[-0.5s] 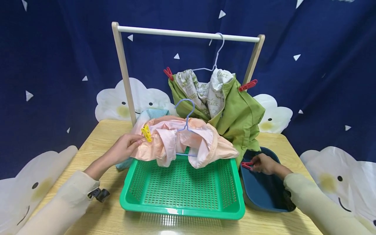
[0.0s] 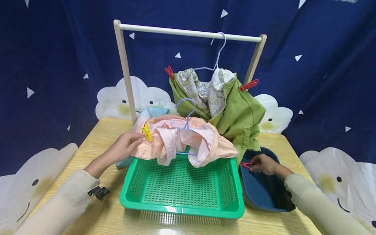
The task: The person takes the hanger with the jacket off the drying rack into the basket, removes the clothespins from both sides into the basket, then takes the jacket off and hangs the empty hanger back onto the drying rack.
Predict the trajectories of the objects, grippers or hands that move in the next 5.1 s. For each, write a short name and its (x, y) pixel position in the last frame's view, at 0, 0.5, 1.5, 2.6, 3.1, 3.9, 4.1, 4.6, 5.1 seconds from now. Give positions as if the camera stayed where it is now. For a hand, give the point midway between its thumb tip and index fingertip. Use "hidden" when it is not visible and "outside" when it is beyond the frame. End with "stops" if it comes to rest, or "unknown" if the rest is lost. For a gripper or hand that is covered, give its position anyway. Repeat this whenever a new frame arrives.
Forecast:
right hand: (252, 167) (252, 165) (255, 160) (241, 156) (231, 154) (216, 150) (212, 150) (201, 150) (187, 150)

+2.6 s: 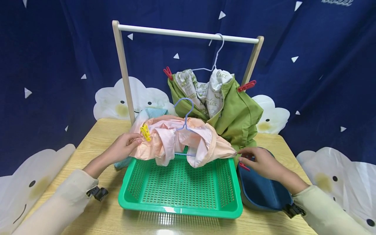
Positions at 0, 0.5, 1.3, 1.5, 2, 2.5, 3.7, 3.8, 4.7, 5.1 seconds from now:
peach and light blue jacket: (176, 137) (176, 137) (176, 137) (176, 137) (176, 138) (175, 137) (176, 129) (176, 129) (180, 130) (180, 131)
right hand: (239, 156) (230, 154) (214, 150) (210, 151) (200, 151) (186, 150) (159, 145) (157, 144) (147, 132) (142, 126)

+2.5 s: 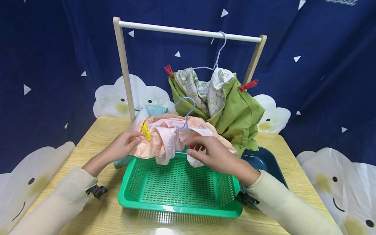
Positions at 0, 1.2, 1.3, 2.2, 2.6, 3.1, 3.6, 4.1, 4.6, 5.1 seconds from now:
peach and light blue jacket: (176, 136) (176, 128) (176, 128) (181, 129) (181, 129) stops
right hand: (186, 150) (159, 144) (157, 143) (147, 131) (143, 125) (143, 124) (144, 132) (144, 130) (143, 126) (147, 132)

